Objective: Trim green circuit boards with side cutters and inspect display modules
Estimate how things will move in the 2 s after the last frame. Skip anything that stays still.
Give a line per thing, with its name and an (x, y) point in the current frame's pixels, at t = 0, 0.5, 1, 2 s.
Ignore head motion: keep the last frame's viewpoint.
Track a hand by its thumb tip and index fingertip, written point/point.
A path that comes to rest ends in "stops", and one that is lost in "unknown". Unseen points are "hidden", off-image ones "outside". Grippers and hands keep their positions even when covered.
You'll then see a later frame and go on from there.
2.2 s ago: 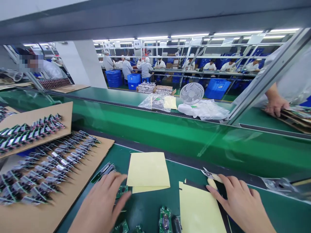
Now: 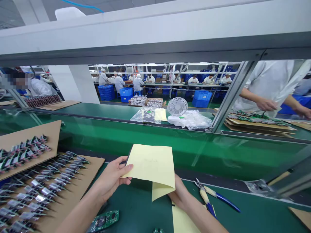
yellow paper sheet with a fold crease: (153, 167) (147, 164) (146, 180) (146, 183)
left hand: (135, 164)/(133, 158) (121, 165)/(117, 161) (117, 173)/(117, 173) (115, 172)/(114, 173)
right hand: (165, 161)/(154, 164) (166, 168)/(165, 164) (170, 176)/(169, 171) (169, 180)/(169, 176)

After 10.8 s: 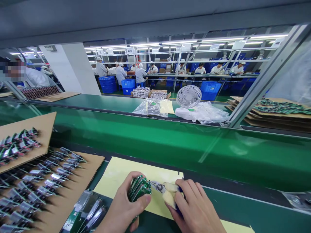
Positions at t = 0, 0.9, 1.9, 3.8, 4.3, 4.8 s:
side cutters with blue and cream handles: (169, 193) (164, 201) (172, 184) (170, 200) (171, 202) (172, 205)
bunch of green circuit boards: (139, 189) (136, 189) (128, 194) (138, 206) (138, 209) (138, 212)
left hand: (154, 187)/(142, 180) (148, 186)/(137, 175) (136, 205)/(130, 172) (146, 213)/(143, 182) unknown
right hand: (174, 198)/(173, 199) (167, 202)/(167, 209) (176, 192)/(176, 186) (180, 203)/(182, 210) unknown

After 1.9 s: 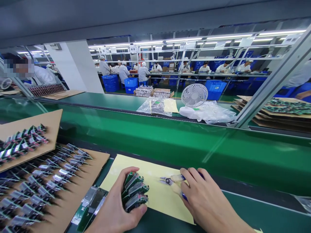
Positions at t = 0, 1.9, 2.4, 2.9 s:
side cutters with blue and cream handles: (178, 183) (177, 199) (178, 202) (179, 204)
bunch of green circuit boards: (135, 192) (146, 204) (146, 207) (146, 210)
left hand: (143, 203)/(137, 170) (156, 212)/(150, 180) unknown
right hand: (182, 191)/(182, 185) (188, 202)/(190, 210) unknown

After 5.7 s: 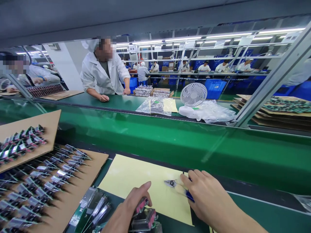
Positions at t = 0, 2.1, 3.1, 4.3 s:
side cutters with blue and cream handles: (180, 186) (173, 204) (178, 207) (190, 191)
bunch of green circuit boards: (145, 217) (141, 199) (139, 193) outside
left hand: (148, 210)/(152, 186) (153, 193)/(146, 184) (153, 195)/(143, 181) outside
right hand: (192, 190)/(183, 180) (189, 209)/(175, 187) (182, 213)/(171, 215) (198, 194)/(192, 181)

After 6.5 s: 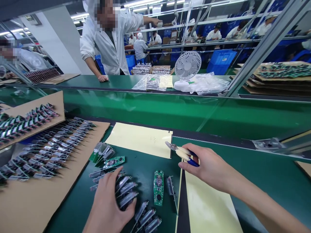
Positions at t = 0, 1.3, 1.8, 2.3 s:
side cutters with blue and cream handles: (183, 153) (188, 155) (189, 153) (190, 153)
bunch of green circuit boards: (125, 190) (134, 192) (134, 183) (134, 172)
small bunch of green circuit boards: (147, 219) (145, 219) (144, 208) (142, 194)
left hand: (132, 191)/(123, 169) (150, 217)/(138, 181) unknown
right hand: (180, 160)/(183, 159) (186, 161)/(186, 158) (186, 160)/(186, 157) (186, 157)/(186, 152)

